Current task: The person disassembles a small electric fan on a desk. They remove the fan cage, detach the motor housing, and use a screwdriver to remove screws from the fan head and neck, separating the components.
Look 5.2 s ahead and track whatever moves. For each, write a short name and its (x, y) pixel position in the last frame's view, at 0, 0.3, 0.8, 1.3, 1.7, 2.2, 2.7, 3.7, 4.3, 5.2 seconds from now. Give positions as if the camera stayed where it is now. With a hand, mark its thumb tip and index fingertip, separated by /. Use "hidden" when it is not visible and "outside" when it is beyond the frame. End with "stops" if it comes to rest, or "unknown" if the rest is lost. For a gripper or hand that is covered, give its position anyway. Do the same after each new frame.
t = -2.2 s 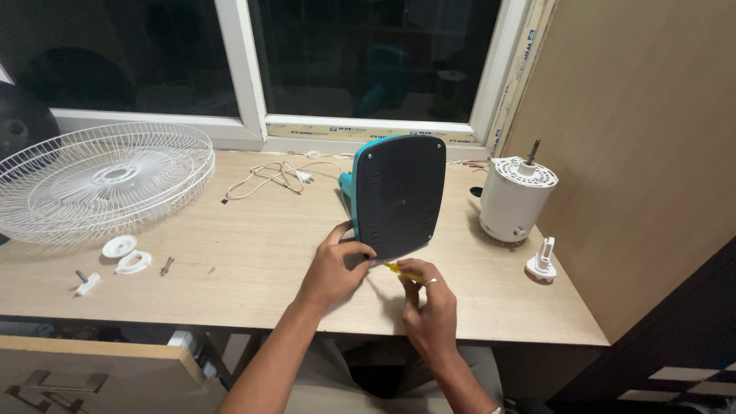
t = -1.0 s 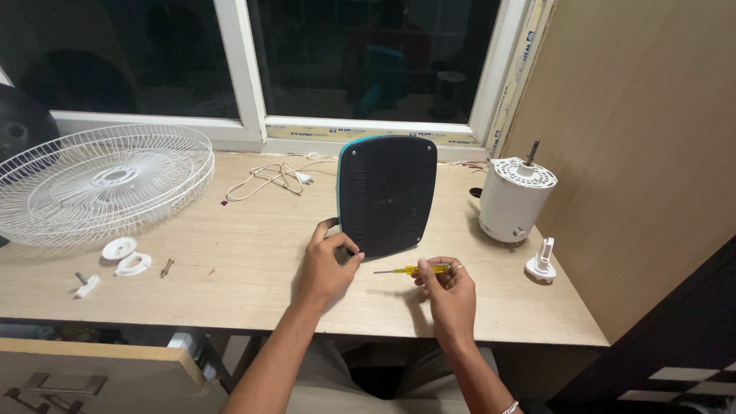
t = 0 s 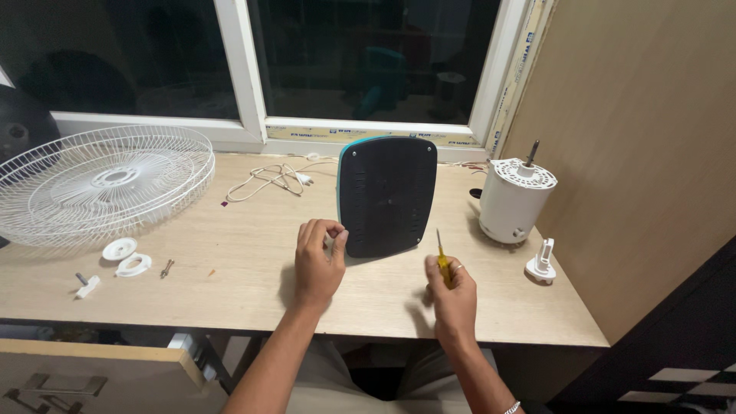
yellow-handled screwdriver: (443, 261) (455, 279) (456, 280) (443, 283) (427, 287) (417, 287) (414, 279) (389, 282) stops
left hand: (346, 234)/(342, 233) (346, 235)/(344, 235) (342, 239)/(347, 232) (342, 232)/(345, 228) (338, 233)/(339, 229) (362, 244)/(362, 237) (371, 265)/(369, 263) (277, 286)/(276, 279) (150, 292)/(143, 287) (208, 287)/(204, 277)
right hand: (429, 260)/(426, 270) (434, 259)/(424, 274) (433, 259)/(422, 275) (421, 264)/(410, 278) (407, 267)/(396, 273) (399, 271)/(390, 275) (394, 269)/(396, 272) (332, 288)/(327, 278) (256, 297)/(258, 292) (277, 309)/(278, 300)

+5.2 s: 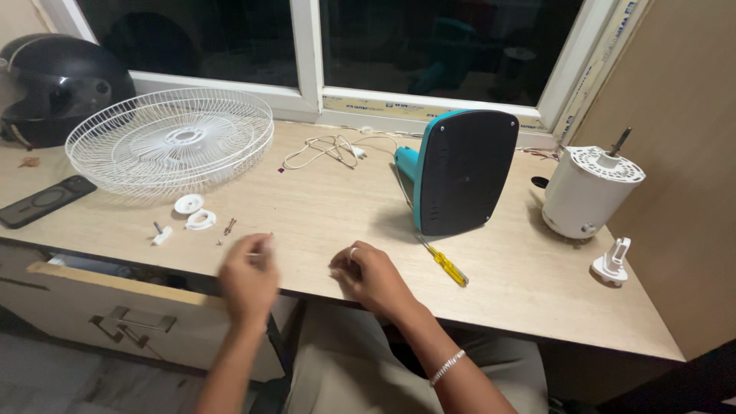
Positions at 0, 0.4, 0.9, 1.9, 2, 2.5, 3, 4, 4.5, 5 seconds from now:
teal fan base with black bottom plate: (465, 174) (465, 174) (466, 176) (456, 190) stops
yellow-handled screwdriver: (443, 262) (443, 262) (444, 263) (449, 247) (447, 250) (446, 250) (448, 250) (451, 258) (455, 264) (450, 265)
left hand: (269, 246)/(266, 236) (403, 247)/(392, 228) (435, 231)/(415, 223) (407, 193)/(392, 180) (410, 195)/(397, 180) (397, 203)/(392, 189) (403, 233)/(391, 241) (418, 221)/(402, 208) (415, 239)/(410, 221) (416, 239)/(410, 221)
right hand: (332, 275)/(333, 267) (401, 296)/(404, 290) (433, 269)/(448, 249) (457, 254)/(457, 253) (455, 257)/(455, 252) (455, 258)/(453, 255) (454, 257)/(453, 250) (454, 258)/(455, 258) (450, 262)/(451, 263) (448, 263)/(446, 260)

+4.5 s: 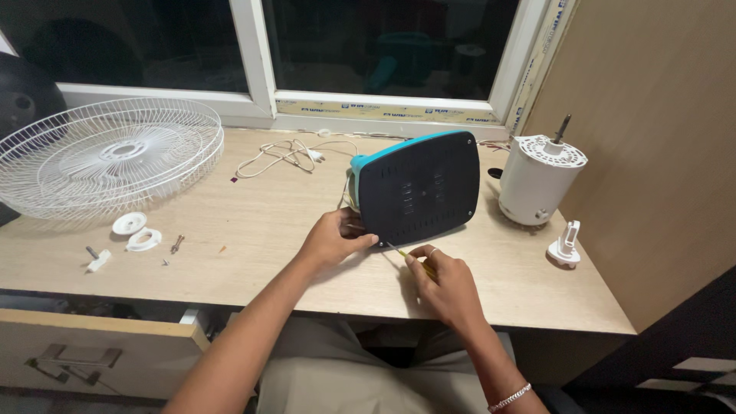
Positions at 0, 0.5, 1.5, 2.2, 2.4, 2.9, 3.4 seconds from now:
right hand: (410, 260)/(412, 260) (408, 262)/(406, 258) (400, 265)/(404, 254) (400, 268)/(408, 258) (405, 263)/(410, 258) (410, 269)/(401, 259) (409, 256)/(425, 235)

